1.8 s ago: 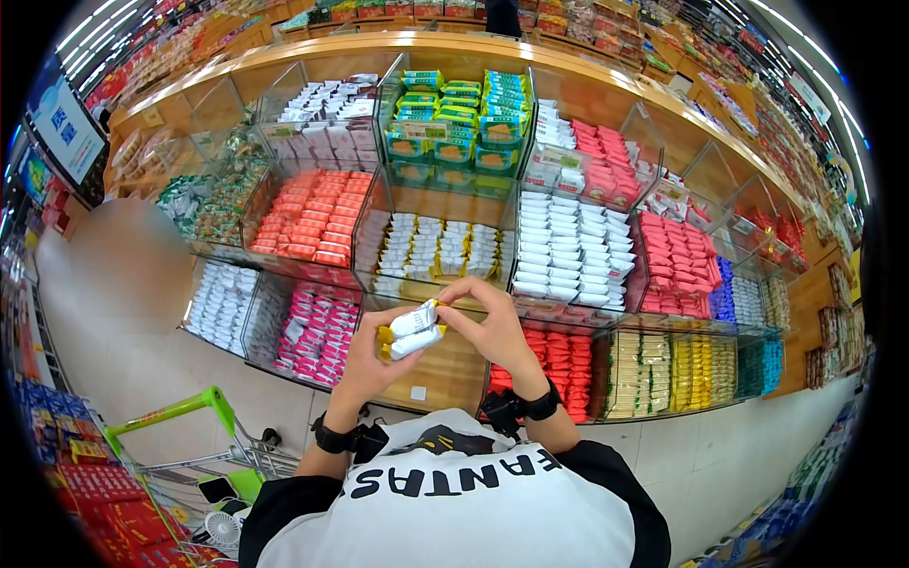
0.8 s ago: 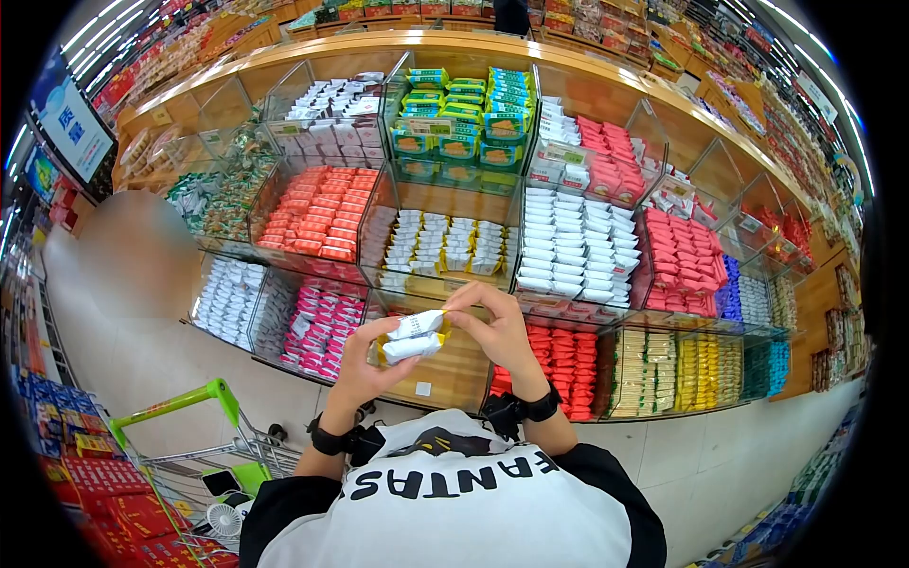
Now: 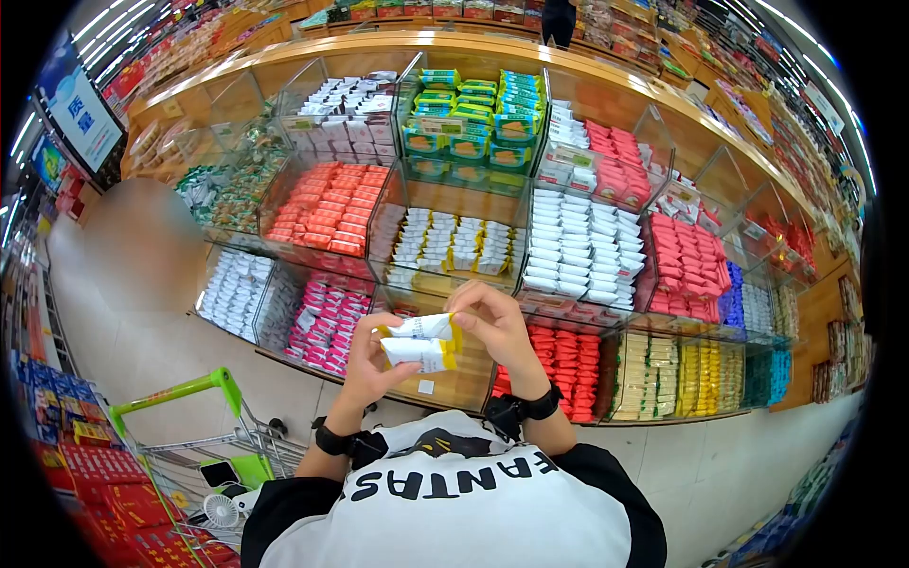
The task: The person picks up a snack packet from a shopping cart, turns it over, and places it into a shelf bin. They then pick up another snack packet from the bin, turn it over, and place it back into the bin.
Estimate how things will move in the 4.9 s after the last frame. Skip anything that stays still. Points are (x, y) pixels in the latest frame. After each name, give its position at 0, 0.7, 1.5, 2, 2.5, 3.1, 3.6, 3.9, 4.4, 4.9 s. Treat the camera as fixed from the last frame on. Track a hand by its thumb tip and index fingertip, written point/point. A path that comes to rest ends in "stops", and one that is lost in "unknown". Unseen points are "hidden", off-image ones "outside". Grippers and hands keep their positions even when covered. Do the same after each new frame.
bunch of white and yellow snack packets: (419, 344) (438, 348) (456, 401) (426, 425) (326, 484) (289, 513) (264, 550) outside outside outside
left hand: (418, 365)/(396, 318) (440, 368)/(421, 323) (461, 419)/(432, 384) (433, 439)/(395, 408) (337, 500)/(293, 480) (295, 533)/(262, 513) (268, 567)/(241, 552) outside outside outside
right hand: (455, 317)/(453, 309) (462, 329)/(458, 319) (473, 371)/(466, 371) (449, 420)/(421, 395) (345, 502)/(322, 474) (303, 527)/(288, 502) (276, 560)/(260, 535) outside outside outside

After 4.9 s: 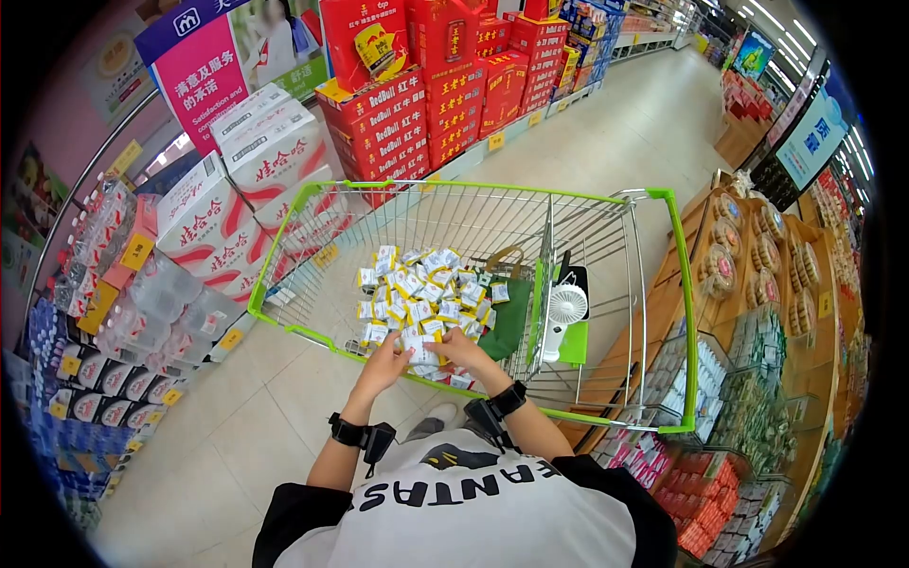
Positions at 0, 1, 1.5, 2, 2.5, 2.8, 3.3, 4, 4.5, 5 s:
bunch of white and yellow snack packets: (420, 346) (429, 330) hidden hidden hidden hidden hidden hidden hidden hidden
left hand: (411, 349)/(400, 329) (399, 324)/(407, 317) (446, 330)/(455, 328) (488, 361)/(494, 363) (527, 408)/(525, 411) (560, 439)/(553, 449) (560, 506)/(565, 509) outside outside outside
right hand: (422, 341)/(437, 338) (456, 311)/(447, 309) (467, 339)/(461, 333) (498, 370)/(493, 369) (531, 418)/(523, 417) (561, 467)/(549, 463) (564, 524)/(553, 519) outside outside outside

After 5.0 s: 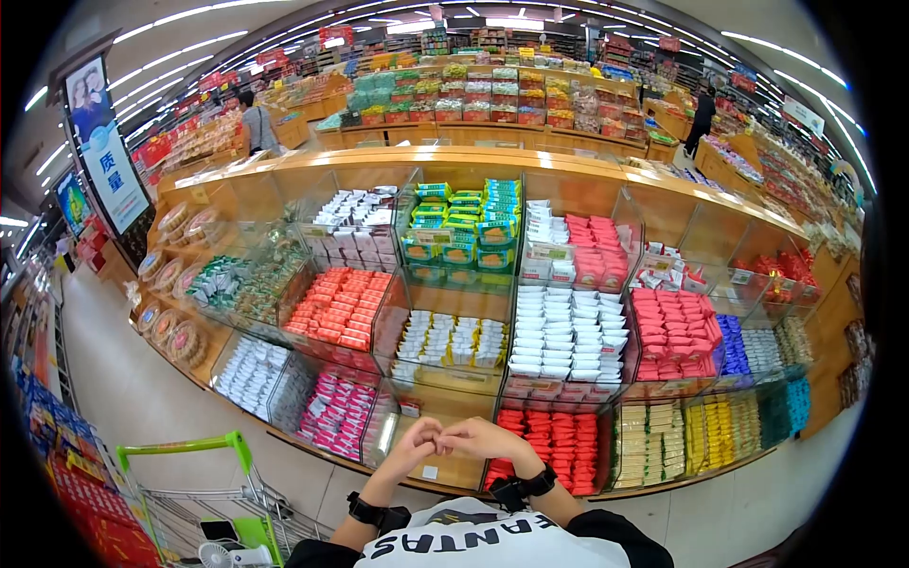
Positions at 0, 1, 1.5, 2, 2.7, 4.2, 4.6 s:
left hand: (438, 442)/(442, 427) (436, 374)/(447, 361) (430, 305)/(436, 305) (436, 324)/(437, 329) (438, 342)/(436, 349) (442, 350)/(434, 362) (443, 351)/(438, 362)
right hand: (443, 437)/(442, 445) (443, 372)/(445, 374) (447, 324)/(448, 327) (437, 333)/(440, 339) (448, 338)/(447, 348) (449, 340)/(449, 351) (449, 344)/(453, 355)

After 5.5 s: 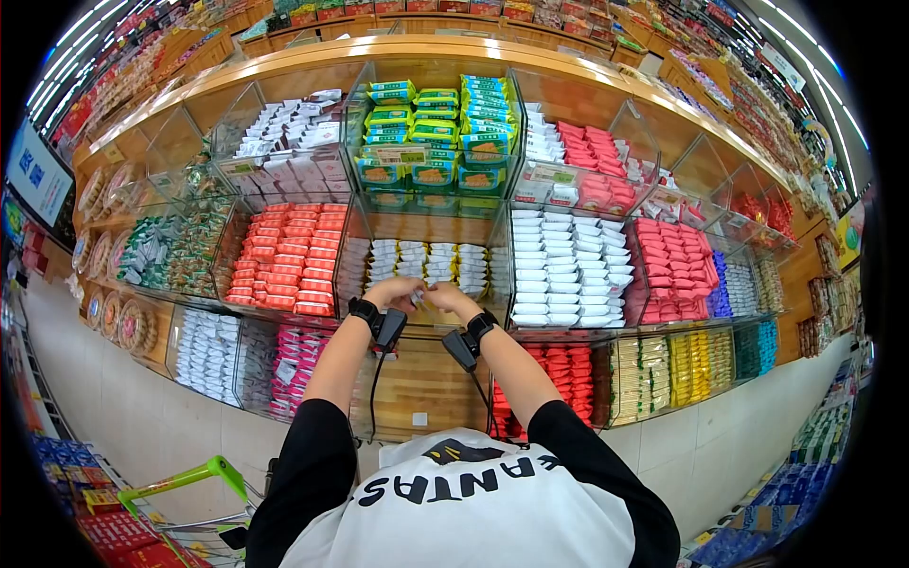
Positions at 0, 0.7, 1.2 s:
small white snack packet: (418, 300) (423, 288) (428, 278)
left hand: (423, 281)/(421, 289) (428, 272)/(434, 285) (425, 282)/(434, 265)
right hand: (419, 292)/(430, 298) (422, 313)/(429, 300) (420, 294)/(431, 271)

